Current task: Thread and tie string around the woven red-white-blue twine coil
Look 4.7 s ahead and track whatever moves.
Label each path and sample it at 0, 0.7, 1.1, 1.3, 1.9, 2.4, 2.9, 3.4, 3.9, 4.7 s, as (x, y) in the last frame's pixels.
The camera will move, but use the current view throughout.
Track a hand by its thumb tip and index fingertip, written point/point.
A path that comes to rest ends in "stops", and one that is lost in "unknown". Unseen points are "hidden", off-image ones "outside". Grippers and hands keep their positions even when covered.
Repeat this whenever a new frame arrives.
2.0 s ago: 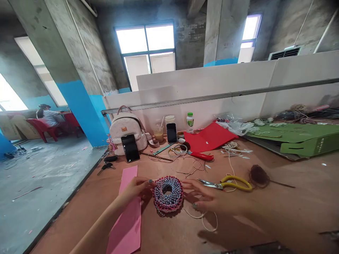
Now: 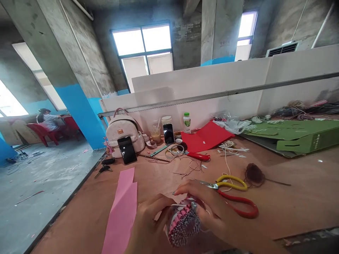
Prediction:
woven red-white-blue twine coil: (183, 223) (187, 216) (186, 220) (187, 221) (187, 223) (186, 202) (181, 190) (177, 188) (178, 193) (180, 193)
short white string: (177, 205) (179, 202) (185, 191) (186, 193) (185, 203) (179, 178) (175, 169) (173, 170) (173, 175) (174, 180)
left hand: (171, 205)/(178, 212) (177, 203)/(178, 209) (174, 200)/(177, 205) (174, 202)/(179, 203) (180, 206)/(182, 207) (180, 178)/(178, 180) (174, 172)/(172, 174) (171, 174)/(172, 175) (175, 180)/(175, 185) (175, 187)/(177, 193)
right hand: (194, 210)/(176, 198) (200, 186)/(209, 195) (189, 193)/(188, 200) (193, 194)/(185, 187) (192, 202)/(189, 206) (182, 175)/(182, 176) (171, 159)/(174, 162) (172, 161)/(175, 165) (172, 162)/(173, 166) (171, 169)/(173, 171)

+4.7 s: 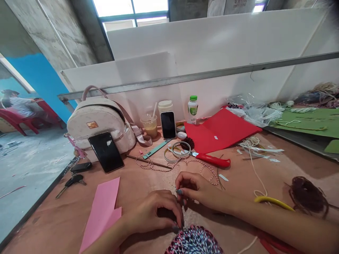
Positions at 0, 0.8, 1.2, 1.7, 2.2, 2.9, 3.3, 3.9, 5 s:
woven red-white-blue twine coil: (194, 243) (196, 247) (192, 241) (190, 240) (190, 245) (183, 232) (184, 229) (184, 234) (188, 239)
left hand: (185, 228)/(187, 234) (184, 241)/(180, 242) (182, 223)/(178, 224) (179, 223)/(181, 223) (179, 228)/(177, 230) (179, 208)/(180, 212) (174, 206)/(179, 211) (181, 210)/(183, 214) (180, 225)/(183, 220)
right hand: (175, 192)/(178, 191) (178, 192)/(178, 189) (176, 198)/(179, 195) (176, 201)/(179, 198) (176, 203)/(178, 200) (187, 199)/(186, 202) (190, 196)/(191, 202) (191, 211)/(187, 214) (189, 216)/(189, 219)

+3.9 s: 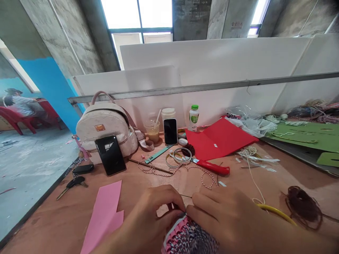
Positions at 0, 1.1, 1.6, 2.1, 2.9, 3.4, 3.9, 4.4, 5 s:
woven red-white-blue twine coil: (188, 236) (191, 241) (192, 241) (191, 236) (193, 238) (192, 237) (181, 218) (187, 221) (187, 209)
short white string: hidden (184, 218) (188, 221) (185, 211) (186, 210) (191, 215) (177, 180) (179, 183) (192, 198)
left hand: (184, 214)/(187, 217) (184, 227)/(187, 222) (185, 221)/(185, 228) (184, 208)/(180, 211) (188, 218)/(181, 212) (186, 215)/(185, 211) (166, 184)/(169, 184) (174, 210)/(171, 196) (178, 204)/(179, 185)
right hand: (195, 213)/(190, 217) (193, 217)/(193, 222) (193, 213)/(200, 217) (196, 208)/(194, 213) (197, 207)/(191, 218) (197, 211)/(192, 212) (192, 182)/(187, 186) (192, 187)/(186, 186) (193, 192)/(191, 193)

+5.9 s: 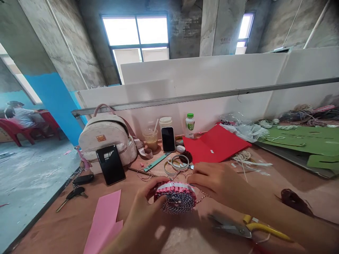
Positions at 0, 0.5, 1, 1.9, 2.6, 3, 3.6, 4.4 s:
woven red-white-blue twine coil: (175, 198) (174, 198) (173, 200) (174, 204) (179, 210) (180, 211) (179, 210) (179, 219)
short white string: (175, 178) (177, 178) (178, 183) (179, 191) (182, 197) (183, 196) (183, 195) (179, 205)
left hand: (165, 198)/(168, 181) (168, 203)/(170, 186) (167, 201)/(173, 187) (172, 207)/(179, 196) (170, 216)/(178, 194) (171, 215)/(182, 198) (171, 213)/(178, 195) (172, 205)/(183, 203)
right hand: (195, 181)/(191, 185) (203, 178)/(194, 185) (198, 182)/(196, 194) (185, 194)/(184, 196) (185, 197)/(187, 201) (185, 195)/(187, 199) (189, 196)/(187, 198) (181, 203)/(181, 206)

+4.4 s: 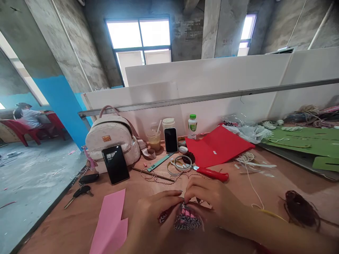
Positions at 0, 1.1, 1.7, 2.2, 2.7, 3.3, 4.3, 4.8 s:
left hand: (176, 204)/(187, 202) (176, 206)/(181, 209) (172, 198)/(175, 203) (172, 194)/(174, 202) (178, 204)/(184, 204) (172, 200)/(179, 199) (187, 229)/(185, 217) (179, 205)/(181, 209)
right hand: (185, 202)/(185, 205) (185, 202)/(184, 206) (190, 202)/(188, 205) (186, 201)/(188, 207) (189, 198)/(188, 205) (183, 214)/(180, 211) (187, 210)/(185, 213) (189, 195)/(185, 205)

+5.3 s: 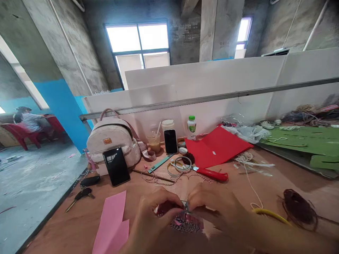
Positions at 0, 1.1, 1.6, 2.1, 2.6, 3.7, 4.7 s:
short white string: (186, 207) (177, 220) (183, 211) (177, 209) (178, 207) (179, 215) (181, 206)
left hand: (180, 208)/(182, 210) (179, 211)/(183, 219) (182, 213)/(182, 217) (180, 210)/(181, 205) (175, 209)/(180, 208) (180, 208)/(184, 209) (179, 203)/(175, 192)
right hand: (192, 209)/(190, 214) (187, 210)/(186, 203) (188, 211)/(188, 209) (187, 207)/(186, 205) (188, 206)/(188, 208) (189, 212)/(187, 211) (189, 210)/(184, 210)

